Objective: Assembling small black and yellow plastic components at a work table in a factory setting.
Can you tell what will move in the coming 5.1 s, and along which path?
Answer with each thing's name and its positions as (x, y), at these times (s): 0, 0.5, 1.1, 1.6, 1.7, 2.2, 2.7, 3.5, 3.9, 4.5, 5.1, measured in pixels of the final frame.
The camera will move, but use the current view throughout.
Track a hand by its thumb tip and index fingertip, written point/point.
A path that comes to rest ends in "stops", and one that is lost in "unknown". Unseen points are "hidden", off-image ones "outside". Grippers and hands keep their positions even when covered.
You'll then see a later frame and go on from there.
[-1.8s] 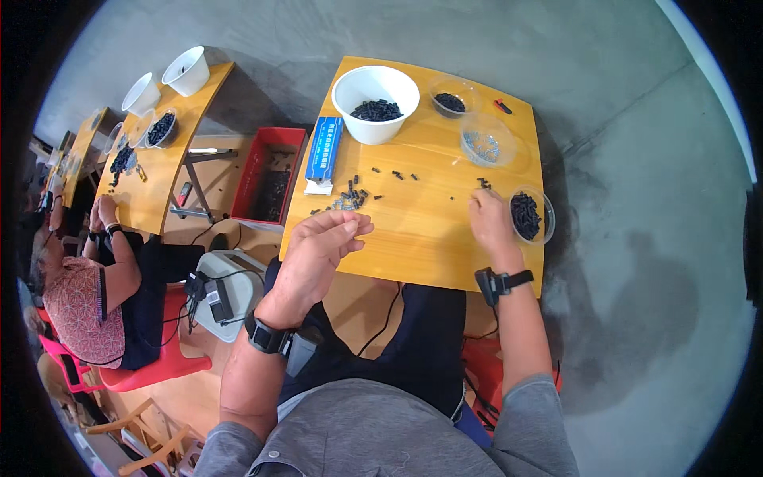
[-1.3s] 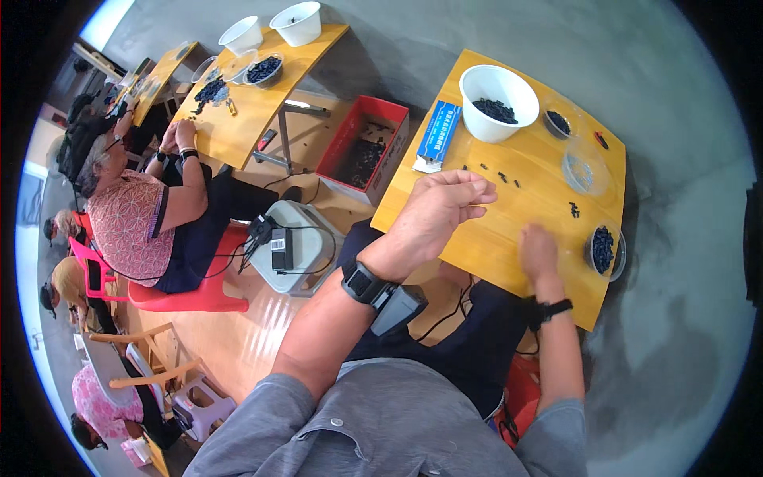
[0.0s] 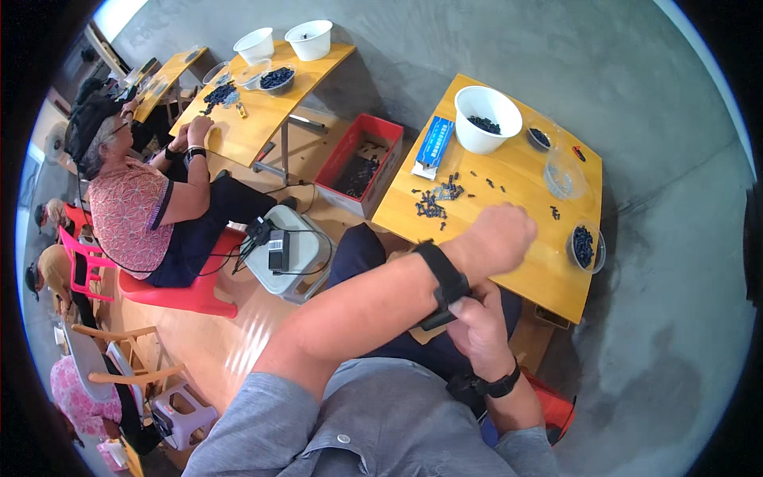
left hand: (507, 240)/(510, 236) (534, 376)/(533, 374) (522, 431)/(526, 431) (475, 412)/(471, 402) (474, 412)/(471, 404) (455, 372)/(456, 369) (468, 368)/(472, 364) (473, 350)/(479, 346) (469, 340)/(477, 336) (465, 322)/(474, 316) (468, 310)/(479, 305)
right hand: (455, 297)/(444, 269) (449, 323)/(420, 300) (416, 345)/(385, 317) (416, 327)/(397, 301) (415, 322)/(399, 293) (416, 300)/(381, 269) (412, 348)/(400, 304) (400, 341)/(392, 300) (390, 330)/(392, 285) (407, 295)/(405, 274) (439, 278)/(440, 269)

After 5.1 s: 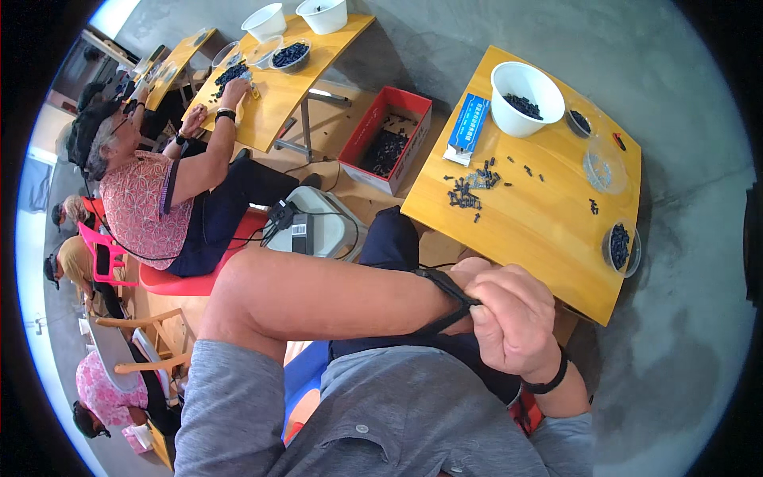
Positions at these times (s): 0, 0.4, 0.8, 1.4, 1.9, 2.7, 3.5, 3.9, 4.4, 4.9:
left hand: (499, 316)/(510, 310) (495, 319)/(508, 317) (497, 319)/(512, 314) (535, 298)/(547, 293) (528, 253)/(540, 251) (487, 176)/(493, 180) (453, 215)/(453, 217) (454, 223)/(452, 229) stops
right hand: (473, 306)/(475, 295) (484, 293)/(485, 283) (451, 314)/(456, 290) (449, 321)/(451, 312) (455, 309)/(463, 303) (416, 325)/(419, 310) (540, 214)/(541, 214) (543, 188)/(545, 187) (526, 176)/(525, 174) (585, 158)/(586, 158)

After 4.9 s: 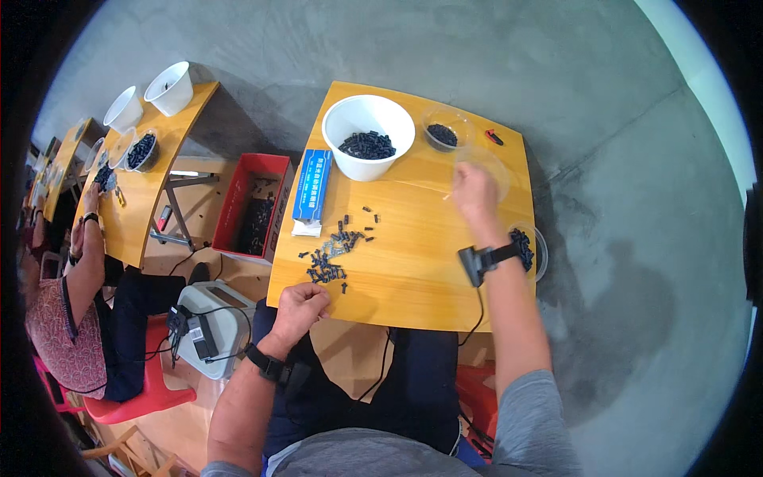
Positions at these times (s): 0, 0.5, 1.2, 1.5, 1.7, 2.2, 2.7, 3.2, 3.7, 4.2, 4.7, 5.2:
pinch of small silver springs: hidden hidden hidden hidden hidden (479, 180) (444, 218) (446, 229) stops
right hand: (457, 174)/(459, 174) (468, 183)/(471, 179) (467, 182)/(466, 173) (462, 178)/(464, 176) (466, 178)/(465, 178) (478, 168)/(475, 171) (440, 221)/(441, 226) (454, 220)/(453, 222) (458, 233)/(458, 230) (445, 250)/(447, 248) (399, 246)/(399, 244) (382, 265)/(380, 260)

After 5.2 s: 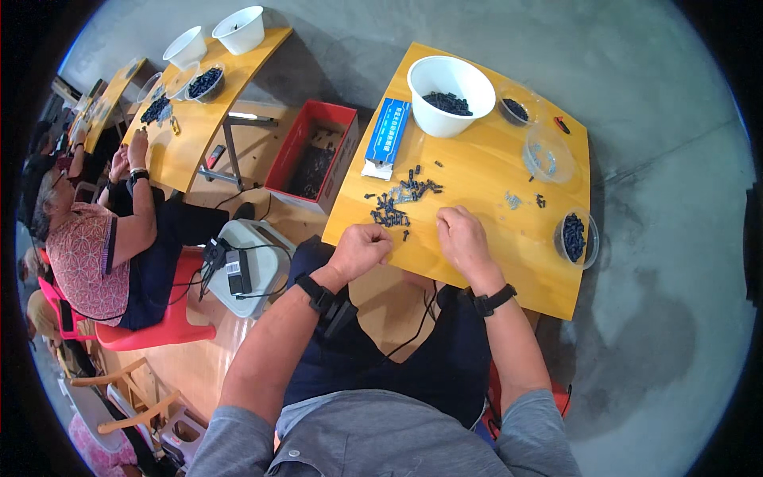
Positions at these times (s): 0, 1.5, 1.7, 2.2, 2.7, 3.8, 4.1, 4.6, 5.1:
small black plastic sleeve: hidden hidden (431, 209) (426, 250) (425, 265) (435, 266) (441, 269) (448, 281) (447, 281)
left hand: (388, 244)/(388, 247) (390, 241)/(389, 244) (391, 240)/(392, 239) (424, 256)/(427, 239) (421, 270)/(424, 269) (432, 272)/(436, 270) (437, 275)/(443, 271) (445, 288)/(450, 285) (444, 286)/(448, 286)
right hand: (442, 222)/(441, 216) (436, 215)/(434, 214) (435, 216)/(434, 215) (433, 256)/(425, 255) (432, 265)/(427, 269) (498, 218)/(501, 214) (495, 226)/(491, 229) (466, 285)/(459, 285) (459, 287)/(458, 280)

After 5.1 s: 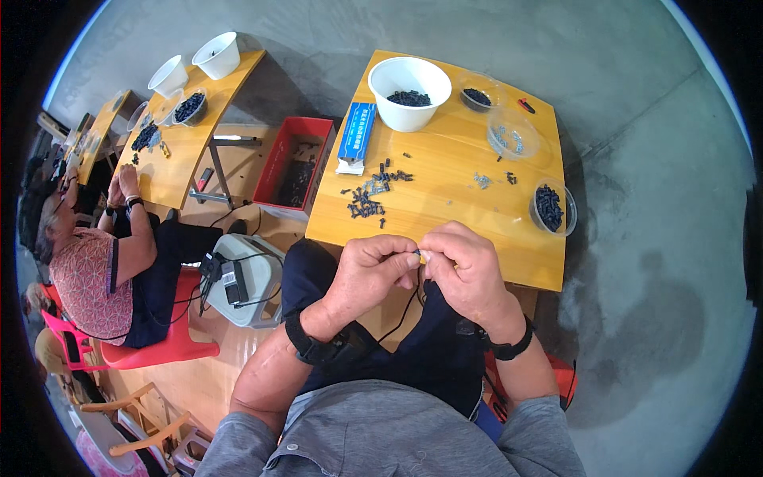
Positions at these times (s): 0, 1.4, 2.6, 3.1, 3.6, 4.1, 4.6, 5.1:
small black plastic sleeve: (418, 253) hidden (403, 235) (402, 236) (408, 246) (423, 257) (423, 257) (429, 264)
small black plastic pin: hidden hidden hidden (430, 201) (437, 226) (432, 251) (428, 252) (430, 260)
left hand: (416, 257)/(421, 257) (415, 264)/(420, 266) (399, 240)/(403, 241) (399, 242)/(403, 238) (404, 254)/(410, 249) (417, 265)/(425, 266) (420, 262)/(427, 267) (423, 268)/(432, 269)
right hand: (429, 255)/(426, 248) (425, 262)/(422, 261) (418, 181)/(423, 182) (434, 192)/(429, 195) (447, 224)/(440, 218) (443, 255)/(437, 244) (439, 255)/(435, 247) (439, 260)/(437, 253)

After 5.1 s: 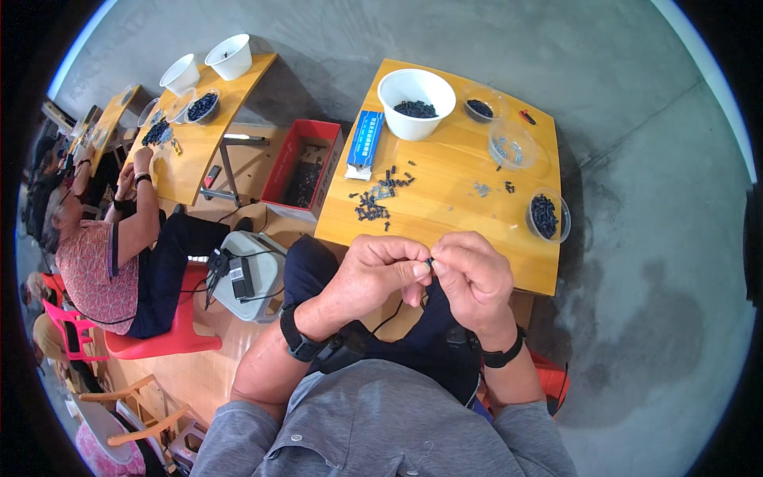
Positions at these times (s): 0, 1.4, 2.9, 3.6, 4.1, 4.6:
small black plastic sleeve: (429, 264) (429, 245) (437, 262) hidden hidden hidden
small black plastic pin: (430, 260) (430, 243) (437, 261) hidden hidden hidden
left hand: (424, 267)/(432, 269) (425, 255)/(427, 250) (434, 267)/(448, 258) (414, 266)/(426, 260) (416, 263)/(420, 256) (400, 254)/(401, 250)
right hand: (438, 260)/(437, 254) (437, 245)/(434, 241) (437, 238)/(436, 283) (411, 242)/(416, 280) (543, 211)/(548, 215) (429, 190)/(425, 187)

